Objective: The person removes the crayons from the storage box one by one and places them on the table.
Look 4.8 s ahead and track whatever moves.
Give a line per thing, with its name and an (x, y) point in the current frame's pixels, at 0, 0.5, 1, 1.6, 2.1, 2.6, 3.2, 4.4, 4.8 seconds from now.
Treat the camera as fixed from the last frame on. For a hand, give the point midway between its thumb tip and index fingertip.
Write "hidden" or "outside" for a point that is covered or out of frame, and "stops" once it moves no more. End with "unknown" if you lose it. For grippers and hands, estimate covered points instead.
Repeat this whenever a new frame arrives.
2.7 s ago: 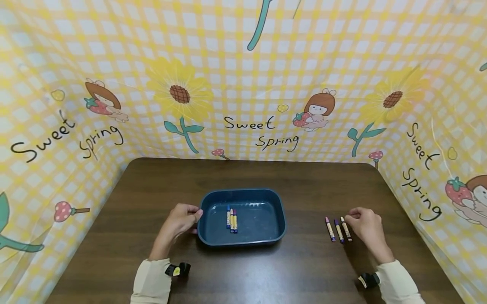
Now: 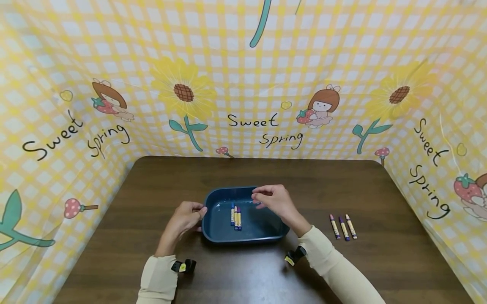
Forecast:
right hand: (245, 194) (237, 196) (233, 198) (232, 204) (232, 213) (230, 218) (232, 218) (239, 220) (238, 219)

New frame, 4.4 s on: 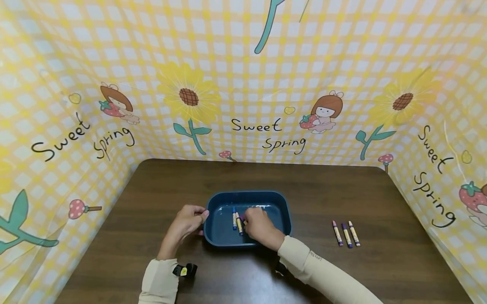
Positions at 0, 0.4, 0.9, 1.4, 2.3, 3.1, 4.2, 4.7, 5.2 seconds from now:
purple crayon: (245, 222) (250, 222) (256, 214) (266, 210) (282, 207) (295, 208) (315, 210) (327, 212) (334, 213)
right hand: (241, 224) (240, 222) (246, 211) (256, 207) (272, 203) (285, 204) (304, 206) (314, 207) (322, 208)

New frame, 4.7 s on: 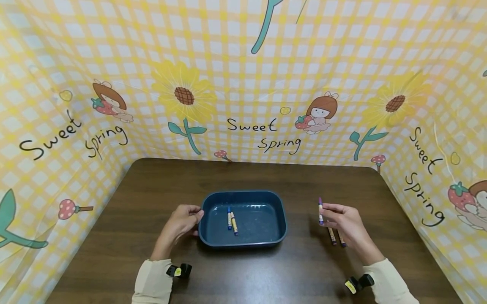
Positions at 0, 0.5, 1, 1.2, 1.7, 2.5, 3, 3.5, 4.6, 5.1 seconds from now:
purple crayon: (321, 212) (328, 213) (334, 214) (338, 215) (347, 218) (357, 227) (357, 229) (356, 232) stops
right hand: (309, 207) (317, 208) (322, 209) (326, 210) (336, 213) (345, 222) (346, 226) (345, 228) (344, 214) (324, 201)

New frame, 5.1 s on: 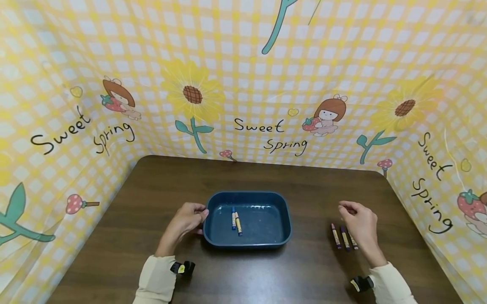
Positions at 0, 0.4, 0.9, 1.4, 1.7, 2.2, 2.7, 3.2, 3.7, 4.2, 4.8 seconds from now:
right hand: (330, 204) (309, 197) (284, 193) (265, 194) (255, 194) (241, 198) (231, 204) (231, 212) (230, 219) stops

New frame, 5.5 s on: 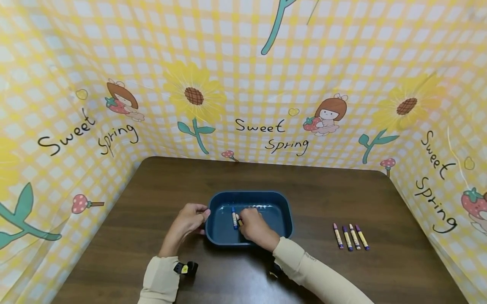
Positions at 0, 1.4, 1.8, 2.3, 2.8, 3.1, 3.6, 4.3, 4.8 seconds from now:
pale pink crayon: (240, 221) (253, 213) (264, 209) (284, 204) (298, 204) (309, 208) (332, 210) (360, 215) (371, 223)
right hand: (236, 225) (244, 209) (254, 205) (275, 201) (289, 201) (300, 204) (320, 205) (349, 210) (359, 219)

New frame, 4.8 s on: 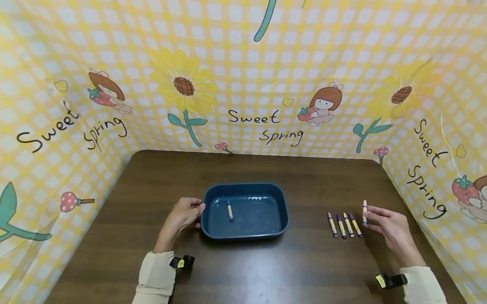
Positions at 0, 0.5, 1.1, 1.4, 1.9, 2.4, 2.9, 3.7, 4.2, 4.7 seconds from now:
pale pink crayon: (364, 213) (365, 220) (362, 225) stops
right hand: (353, 209) (355, 216) (353, 220) (351, 221) (351, 219) (345, 203) (320, 194) (288, 187) (265, 184) (242, 186)

